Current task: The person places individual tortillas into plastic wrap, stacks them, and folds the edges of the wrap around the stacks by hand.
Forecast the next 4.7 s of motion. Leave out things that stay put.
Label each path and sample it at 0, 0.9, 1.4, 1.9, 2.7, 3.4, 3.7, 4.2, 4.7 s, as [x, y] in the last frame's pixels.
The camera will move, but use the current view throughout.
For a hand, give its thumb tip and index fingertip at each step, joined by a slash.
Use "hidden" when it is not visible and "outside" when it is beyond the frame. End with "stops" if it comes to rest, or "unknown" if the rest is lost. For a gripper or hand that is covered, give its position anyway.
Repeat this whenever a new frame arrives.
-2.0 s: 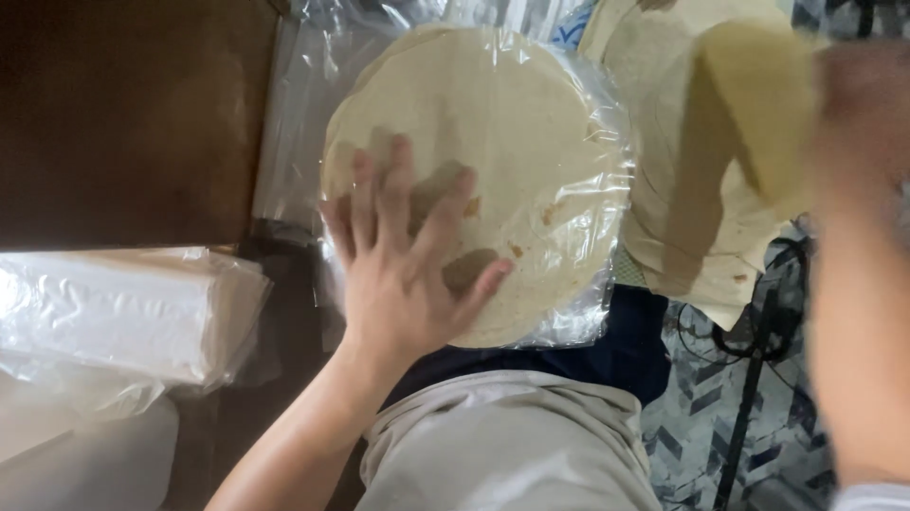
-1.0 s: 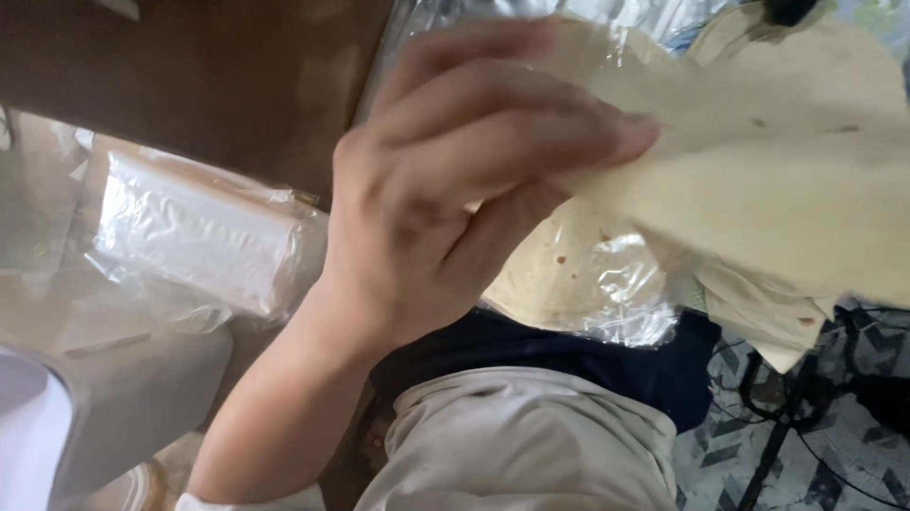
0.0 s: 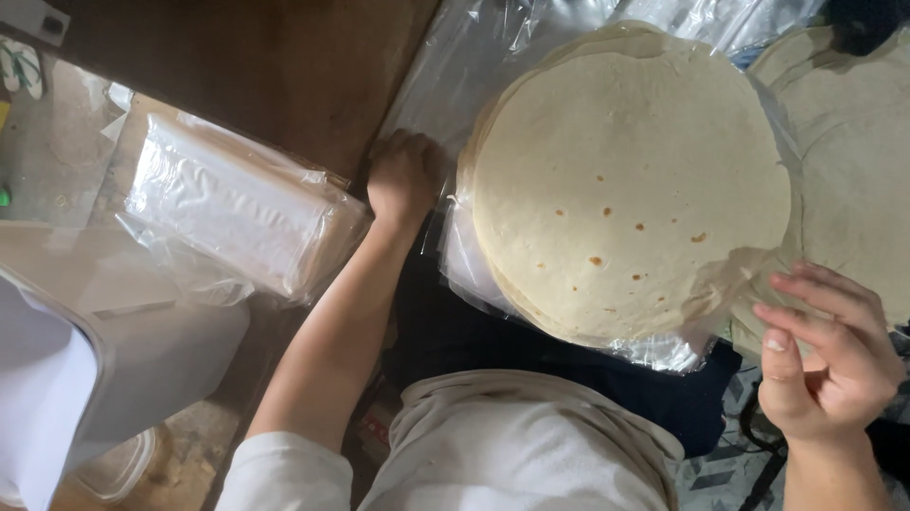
pale tortilla with a spot near its edge: [860, 177] [860, 177] [860, 177] [860, 177] [860, 177] [860, 177] [860, 177] [860, 177] outside
clear plastic sheet: hidden [755, 264] [843, 175] [690, 156] [693, 165] [628, 184] [644, 188] stops
left hand: [438, 152]/[432, 150] [690, 376]/[683, 348] [689, 233]/[688, 212] [555, 116]/[562, 58] [534, 119]/[567, 83] [500, 193]/[492, 136] [613, 194]/[643, 118] [663, 241]/[656, 146] [663, 239]/[659, 146]
right hand: [766, 320]/[765, 314] [811, 285]/[739, 229] [860, 287]/[892, 267] [909, 211]/[886, 204] [908, 129]/outside [758, 234]/[832, 194] [685, 217]/[731, 157] [816, 253]/[840, 242] [819, 252]/[837, 255]

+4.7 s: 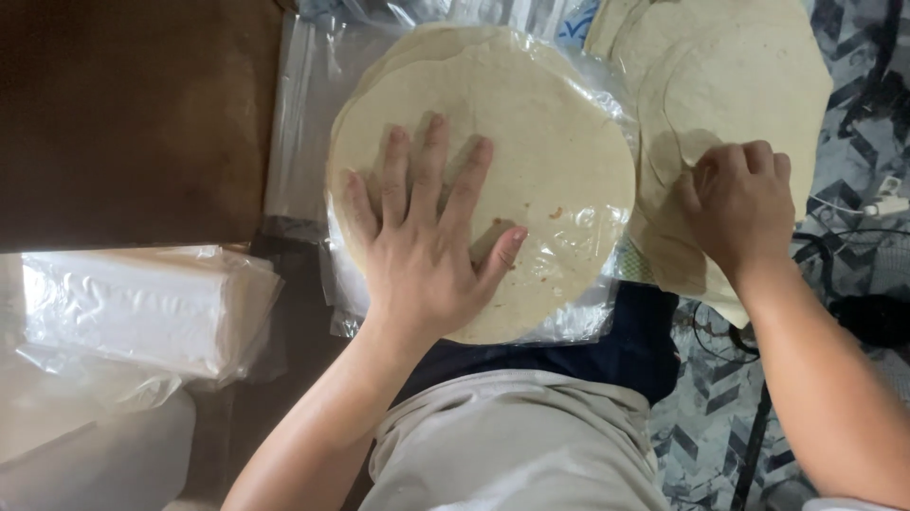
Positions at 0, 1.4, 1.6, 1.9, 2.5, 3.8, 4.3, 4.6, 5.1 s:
pale tortilla with a spot near its edge: [742, 111] hidden [540, 164] [461, 202] [483, 183] stops
clear plastic sheet: hidden hidden hidden hidden hidden [604, 280] [575, 285] [538, 291] [460, 169]
left hand: [516, 228]/[478, 143] [408, 227]/[429, 193] [357, 209]/[366, 165] [363, 299]/[390, 275] [308, 167]/[311, 173] [516, 280]/[558, 241] [365, 179]/[294, 55] [612, 390]/[656, 327] [340, 127]/[299, 83]

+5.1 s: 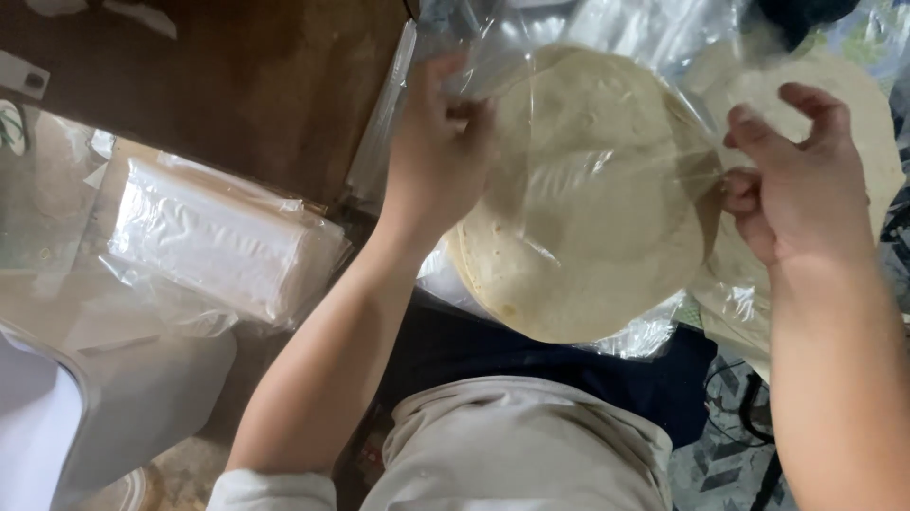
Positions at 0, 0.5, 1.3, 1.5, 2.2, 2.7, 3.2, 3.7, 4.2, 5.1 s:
tortilla with a few light brown spots: [818, 163] [818, 163] [818, 163] [818, 163] [818, 163] [867, 172] outside outside [809, 187] [678, 201]
clear plastic sheet: [597, 170] [569, 207] [585, 190] [595, 188] [627, 189] [627, 189] [627, 189] [627, 189] hidden hidden
left hand: [487, 110]/[461, 63] [446, 206]/[432, 142] [457, 61]/[451, 26] [576, 89]/[548, 32] [658, 301]/[650, 199] [647, 310]/[656, 205] [643, 311]/[655, 202] [783, 344]/[843, 244] [553, 201]/[610, 199] [446, 5]/[430, 8]
right hand: [748, 112]/[784, 98] [706, 182]/[804, 98] [533, 251]/[557, 147] [539, 248]/[569, 147] [764, 231]/[769, 228] [756, 230]/[757, 233] [876, 177]/[898, 178] unknown

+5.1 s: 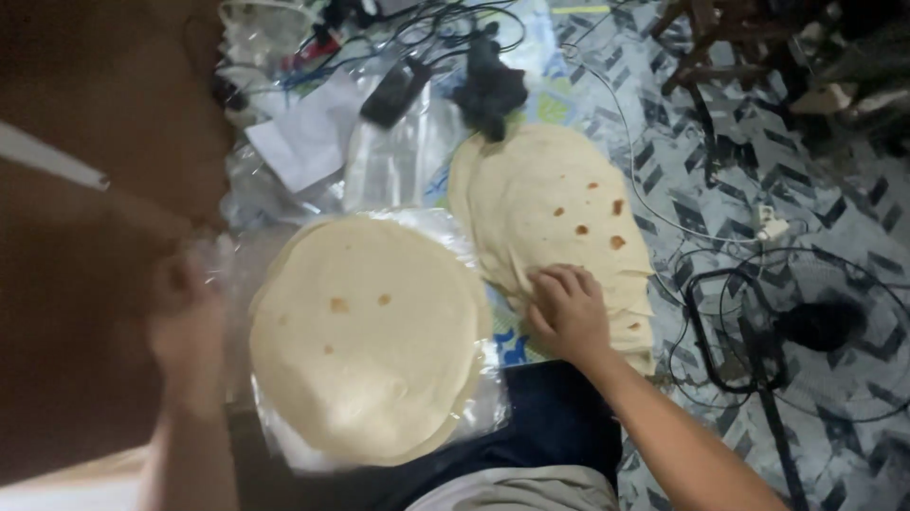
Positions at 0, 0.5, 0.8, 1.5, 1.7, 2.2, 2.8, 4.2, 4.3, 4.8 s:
tortilla with large dark brown spots: [557, 213] [557, 213] [557, 213] [557, 213] [557, 213] [557, 213] [535, 209] [301, 400] [369, 321] [380, 339]
clear plastic sheet: [227, 291] [453, 355] [480, 382] [383, 337] [375, 360] [391, 347] [341, 353] [341, 353] hidden hidden
left hand: [205, 262]/[202, 265] [439, 337]/[409, 316] [427, 389]/[408, 310] [270, 313]/[234, 266] [278, 355]/[229, 305] [301, 359]/[274, 325] [400, 377]/[360, 322] [232, 435]/[214, 412] [259, 448]/[254, 431] [271, 389]/[251, 382]
right hand: [532, 304]/[534, 271] [444, 441]/[492, 337] [549, 332]/[533, 323] [507, 272]/[520, 231] [474, 262]/[490, 218] [470, 231]/[487, 186] [522, 266]/[535, 264] unknown

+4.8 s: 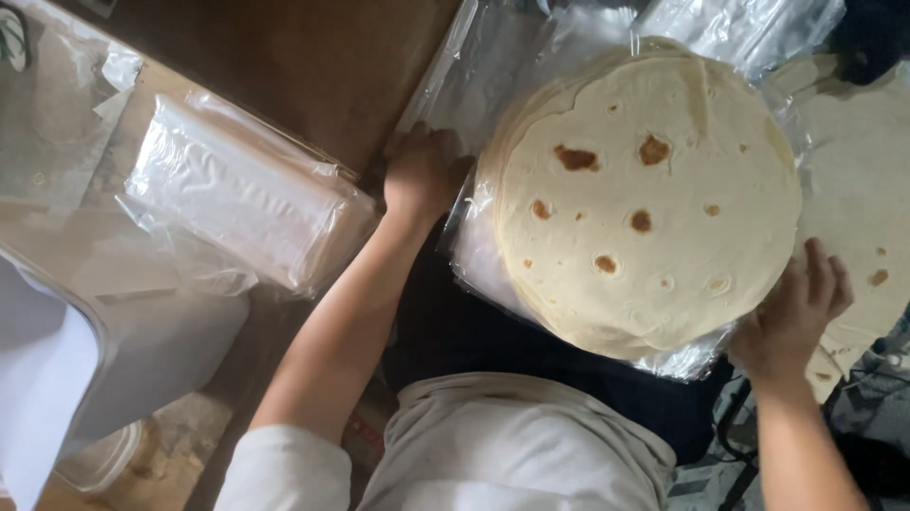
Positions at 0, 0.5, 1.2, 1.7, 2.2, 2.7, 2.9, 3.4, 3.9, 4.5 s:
clear plastic sheet: hidden hidden [520, 100] [665, 244] [695, 241] [877, 270] [869, 169] [729, 162] [654, 206] [656, 204]
left hand: [466, 157]/[453, 134] [459, 153]/[454, 152] [496, 71]/[497, 78] [720, 402]/[719, 373] [603, 132]/[614, 116] [738, 202]/[682, 78] [799, 144]/[706, 32] [654, 73]/outside [545, 159]/[565, 125] [674, 214]/[693, 145]
right hand: [752, 279]/[776, 252] [725, 280]/[764, 257] [824, 301]/[840, 285] [747, 340]/[730, 318] outside/[895, 414] unknown

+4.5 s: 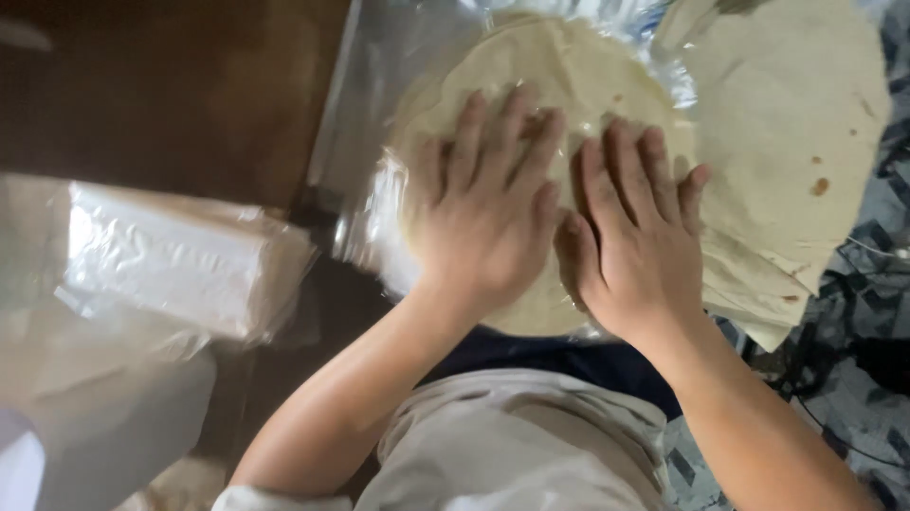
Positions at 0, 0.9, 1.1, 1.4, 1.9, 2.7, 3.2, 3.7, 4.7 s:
pale tortilla with tiny spots: [782, 121] [804, 140] [795, 134] [772, 131] [757, 135] [790, 141] [817, 426] [570, 158] [523, 180]
left hand: [551, 193]/[547, 123] [591, 231]/[559, 124] [586, 230]/[555, 124] [577, 232]/[544, 131] [578, 236]/[546, 132] [581, 235]/[554, 133] [669, 366]/[674, 325] [416, 245]/[447, 233] [280, 102]/[303, 104]
right hand: [584, 217]/[603, 147] [723, 165]/[733, 169] [728, 150]/[738, 150] [690, 174]/[690, 176] [750, 131]/[762, 118] [805, 128]/[822, 119] unknown

